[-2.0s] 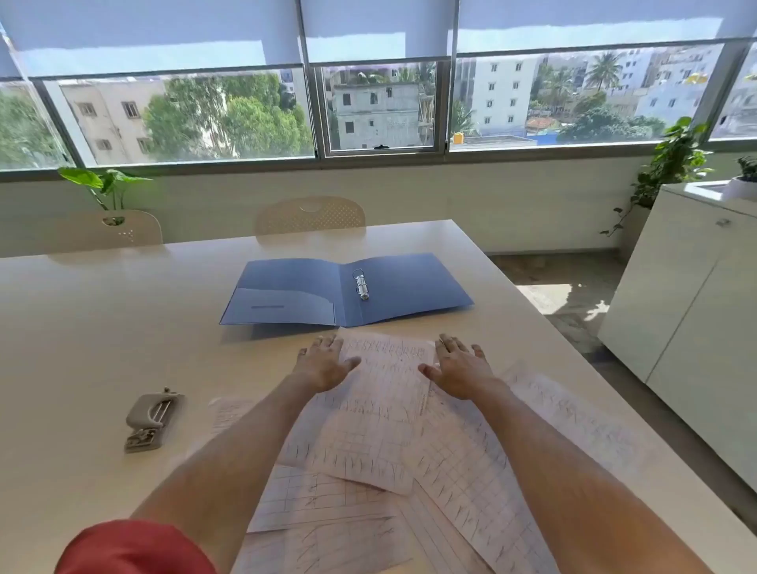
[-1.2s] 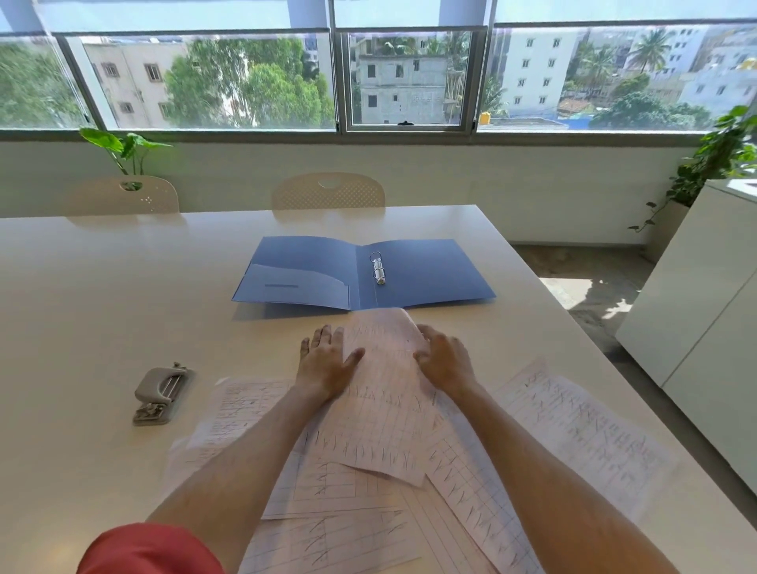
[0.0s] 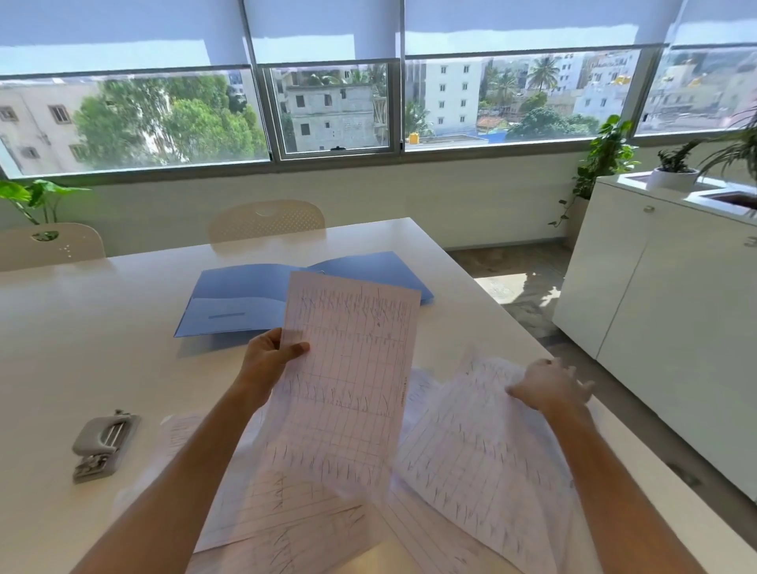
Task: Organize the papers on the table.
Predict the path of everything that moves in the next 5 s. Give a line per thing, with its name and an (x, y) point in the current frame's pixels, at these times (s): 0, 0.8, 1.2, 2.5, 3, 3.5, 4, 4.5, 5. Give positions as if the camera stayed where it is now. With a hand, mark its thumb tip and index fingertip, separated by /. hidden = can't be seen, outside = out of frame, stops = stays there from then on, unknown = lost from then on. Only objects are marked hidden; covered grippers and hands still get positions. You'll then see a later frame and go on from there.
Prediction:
handwritten paper sheet: (343, 376) (363, 387) (357, 389) hidden hidden hidden hidden hidden hidden
handwritten paper sheet: (491, 456) (515, 450) (505, 415) (388, 371) (433, 389) (431, 423) (428, 425) (435, 423) (418, 359)
handwritten paper sheet: (420, 521) (420, 521) (420, 521) (420, 521) (420, 521) (427, 524) (429, 523) (339, 446) (431, 508)
left hand: (306, 343)/(306, 339) (324, 356)/(328, 354) (316, 352)/(327, 357) (340, 344)/(344, 337) (330, 382)/(318, 372) (351, 421)/(329, 406) (347, 418)/(333, 387) (338, 376)/(328, 359) (360, 350)/(362, 336)
right hand: (509, 384)/(547, 365) (548, 385)/(557, 370) (521, 344)/(509, 329) (420, 357)/(421, 350) (458, 358)/(455, 351) (453, 387)/(452, 385) (450, 391)/(448, 388) (455, 386)/(445, 375) (454, 334)/(460, 307)

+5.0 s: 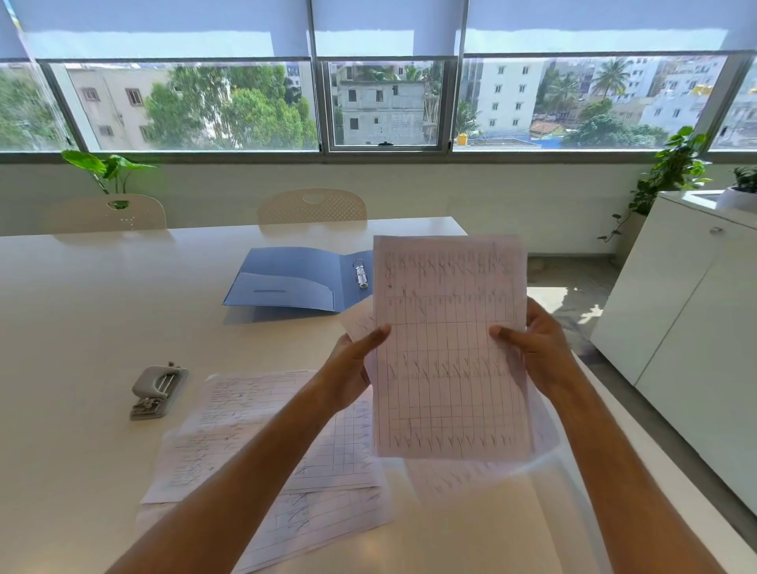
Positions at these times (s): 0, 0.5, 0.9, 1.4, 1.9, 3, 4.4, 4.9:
handwritten paper sheet: (451, 346) (473, 284) (458, 308) (463, 299) (453, 314) (425, 366) (452, 315) (423, 325)
handwritten paper sheet: (455, 471) (381, 238) (498, 211) hidden hidden hidden hidden hidden
left hand: (395, 331)/(397, 320) (403, 279)/(406, 272) (411, 283)/(413, 270) (415, 301)/(414, 287) (407, 324)/(410, 321) (354, 326)/(363, 330) (399, 309)/(406, 299) (374, 318)/(378, 305)
right hand: (488, 328)/(497, 303) (513, 299)/(523, 280) (515, 283)/(523, 266) (501, 307)/(505, 308) (476, 343)/(479, 334) (501, 356)/(489, 339) (507, 310)/(541, 243) (453, 312)/(459, 318)

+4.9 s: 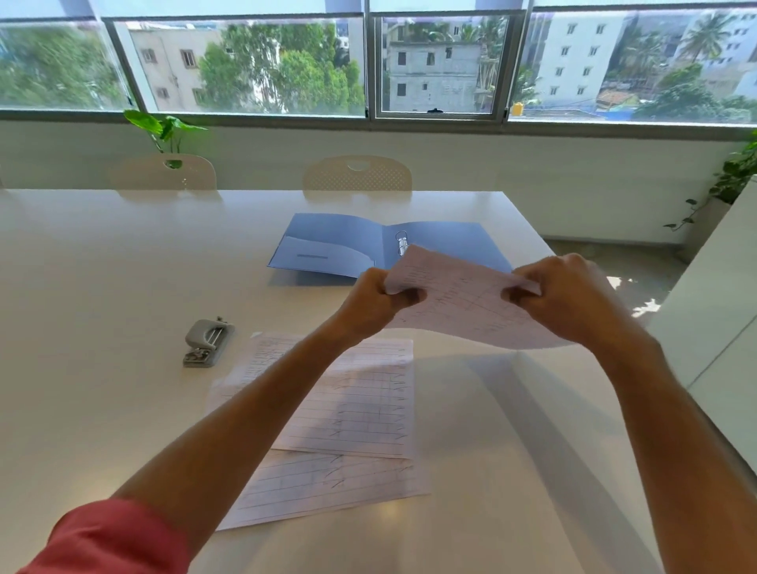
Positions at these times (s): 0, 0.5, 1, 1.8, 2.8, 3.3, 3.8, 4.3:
handwritten paper sheet: (473, 302) (447, 309) (428, 309) (395, 346) (444, 254) (474, 255) (484, 291) (485, 286)
handwritten paper sheet: (325, 396) (325, 396) (316, 390) (365, 278) (371, 290) (371, 231) hidden hidden
left hand: (421, 291)/(426, 278) (293, 350)/(271, 318) (294, 347)/(269, 322) (365, 278)/(375, 254) (344, 252)/(351, 238) (411, 270)/(415, 251) (441, 289)/(446, 274) (437, 294)/(441, 280)
right hand: (509, 291)/(514, 298) (486, 272)/(476, 274) (472, 277)/(464, 280) (442, 296)/(434, 297) (499, 254)/(501, 249) (526, 263)/(535, 248) (522, 295)/(533, 278) (519, 299)/(523, 293)

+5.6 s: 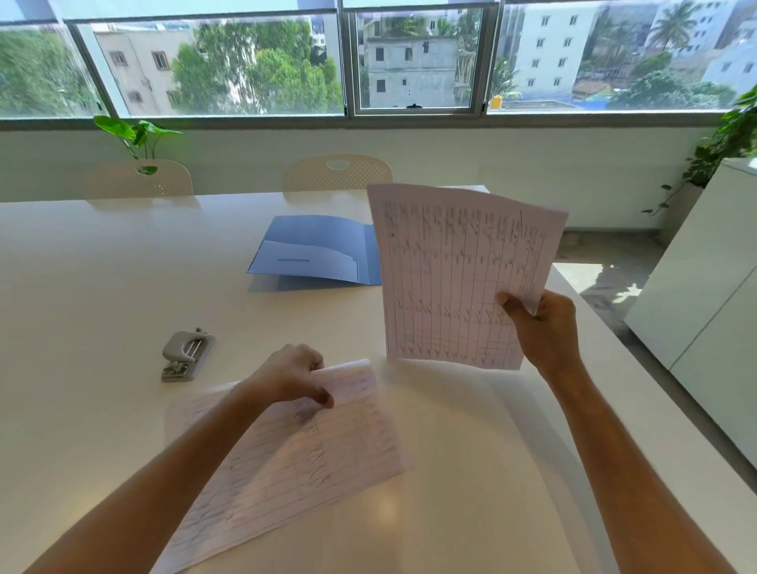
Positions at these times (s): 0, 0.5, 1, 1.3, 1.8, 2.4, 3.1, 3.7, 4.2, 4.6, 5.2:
handwritten paper sheet: (459, 282) (482, 235) (466, 308) (406, 299) (417, 277) (407, 305) (370, 262) (411, 323) (407, 342) (413, 310) (413, 304)
handwritten paper sheet: (284, 452) (326, 338) (355, 270) (338, 256) (303, 228) hidden hidden hidden hidden hidden hidden
left hand: (333, 403)/(317, 387) (330, 276)/(314, 273) (334, 251)/(325, 240) (364, 257)/(362, 271) (364, 275)/(358, 266) (376, 311)/(371, 295) (350, 290)/(341, 285) (303, 309)/(318, 302) (339, 316)/(337, 314) (345, 332)/(346, 308) (352, 319)/(350, 302)
right hand: (503, 293)/(498, 292) (501, 278)/(494, 263) (470, 306)/(457, 288) (457, 291)/(453, 286) (469, 279)/(475, 263) (449, 317)/(446, 306) (454, 325)/(452, 312) (473, 328)/(467, 306) (473, 319)/(468, 306) (480, 295)/(482, 290) (473, 319)/(476, 300)

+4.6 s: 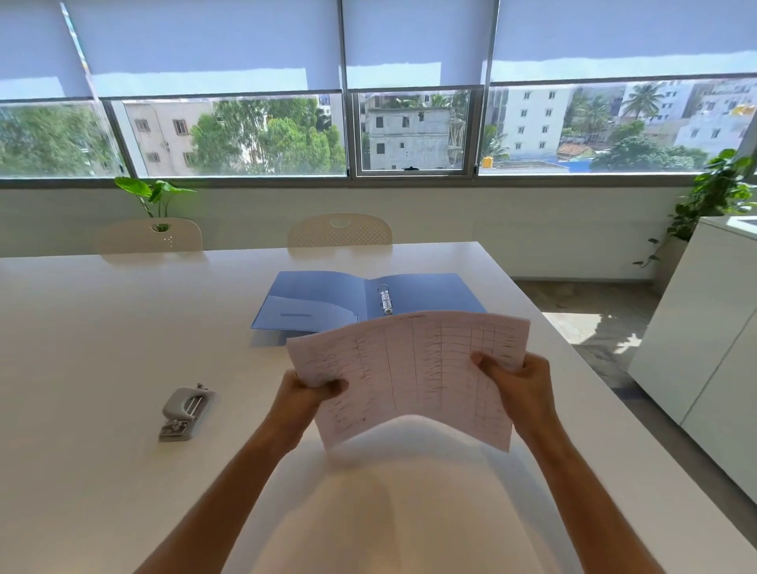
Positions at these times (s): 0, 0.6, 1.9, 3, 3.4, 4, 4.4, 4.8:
handwritten paper sheet: (412, 369) (412, 362) (421, 333) (388, 340) (390, 349) (390, 366) (387, 369) (369, 366)
left hand: (346, 391)/(347, 366) (353, 378)/(350, 360) (352, 380)/(354, 364) (349, 367)/(355, 358) (357, 383)/(361, 373) (352, 393)/(357, 392) (285, 370)/(292, 365) (208, 364)/(210, 357)
right hand: (475, 355)/(477, 350) (470, 378)/(472, 359) (459, 346)/(453, 337) (431, 361)/(425, 362) (434, 368)/(426, 372) (435, 376)/(424, 385) (433, 375)/(420, 387) (412, 371)/(401, 384)

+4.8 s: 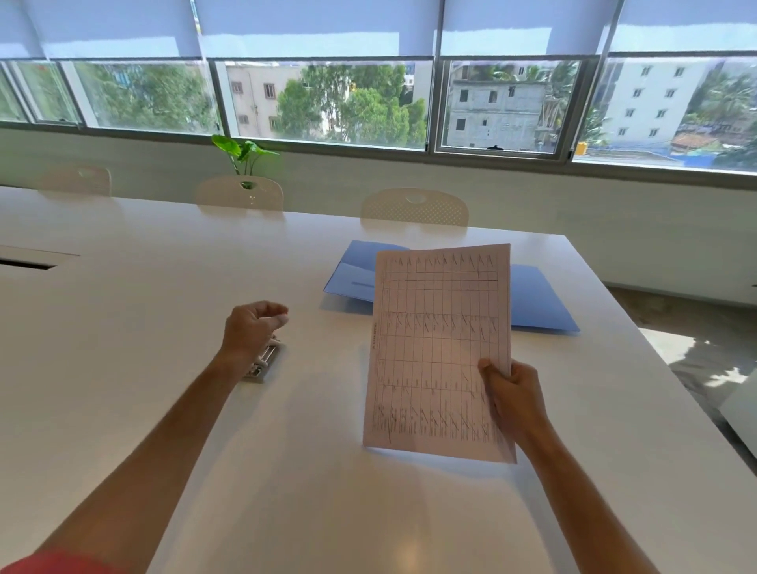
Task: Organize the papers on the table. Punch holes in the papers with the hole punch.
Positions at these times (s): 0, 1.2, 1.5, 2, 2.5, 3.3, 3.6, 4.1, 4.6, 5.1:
handwritten paper sheet: (440, 349) (433, 356) (452, 363) (488, 384) (485, 386) (471, 385) stops
gray metal hole punch: (260, 357) (269, 356) (334, 352) (400, 359) (406, 362) (407, 362) (408, 364) stops
left hand: (286, 319)/(288, 312) (281, 355)/(266, 350) (337, 354)/(338, 355) (398, 353)/(403, 359) (405, 356)/(408, 358) (407, 357)/(411, 361) (406, 358)/(411, 363) (405, 360)/(408, 362) (403, 365)/(406, 365) (407, 363)/(410, 369)
right hand: (485, 362)/(472, 373) (475, 365)/(463, 372) (493, 375)/(481, 381) (534, 396)/(521, 398) (531, 398)/(520, 401) (516, 396)/(504, 398) stops

